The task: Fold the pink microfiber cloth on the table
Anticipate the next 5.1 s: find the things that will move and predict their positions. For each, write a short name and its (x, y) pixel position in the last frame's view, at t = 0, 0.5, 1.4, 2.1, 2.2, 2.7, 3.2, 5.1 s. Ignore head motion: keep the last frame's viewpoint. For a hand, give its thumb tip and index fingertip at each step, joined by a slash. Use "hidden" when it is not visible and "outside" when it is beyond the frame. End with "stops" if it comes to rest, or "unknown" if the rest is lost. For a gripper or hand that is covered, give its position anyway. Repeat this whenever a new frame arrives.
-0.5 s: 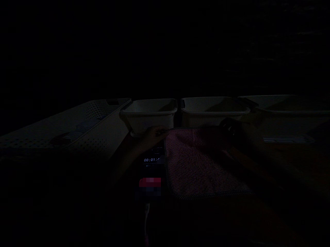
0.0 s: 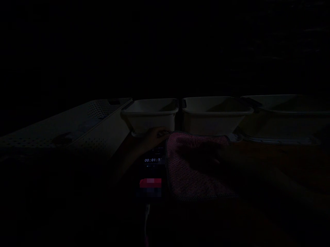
pink microfiber cloth: (202, 166) (205, 171) (210, 178) (211, 178) (211, 179) (212, 182) (212, 183) (213, 187)
left hand: (171, 135)/(172, 134) (171, 137)/(172, 135) (172, 139)/(174, 136) (171, 137)/(173, 136) (170, 137)/(174, 138) (167, 143)/(173, 146) (164, 143)/(173, 147) (164, 144)/(171, 148)

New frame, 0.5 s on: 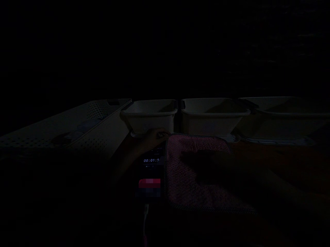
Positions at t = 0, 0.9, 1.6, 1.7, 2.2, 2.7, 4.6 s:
pink microfiber cloth: (204, 172) (208, 178) (209, 178) (210, 179) (210, 182) (210, 183) (211, 187)
left hand: (170, 137)/(171, 136) (171, 140)/(173, 137) (169, 138)/(172, 137) (169, 138)/(173, 139) (166, 143)/(172, 146) (163, 144)/(171, 148) (163, 144)/(170, 148)
right hand: (199, 174)/(189, 159) (198, 174)/(188, 151) (197, 168)/(189, 146) (197, 168)/(189, 147) (197, 171)/(189, 150) (197, 171)/(189, 148) (197, 164)/(187, 147)

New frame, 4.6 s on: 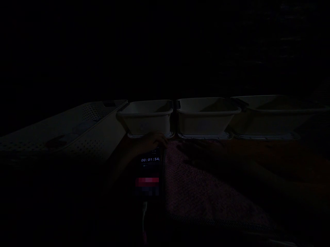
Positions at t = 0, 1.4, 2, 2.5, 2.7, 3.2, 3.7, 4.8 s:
right hand: (193, 161)/(183, 145) (191, 168)/(182, 147) unknown

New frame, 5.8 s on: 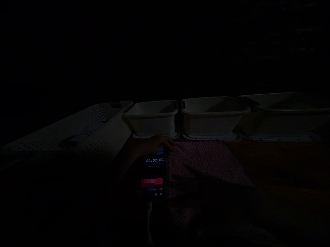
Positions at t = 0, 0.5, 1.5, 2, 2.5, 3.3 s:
right hand: (198, 235)/(177, 210) (197, 228)/(176, 216) (197, 230)/(181, 214) (194, 210)/(179, 201) unknown

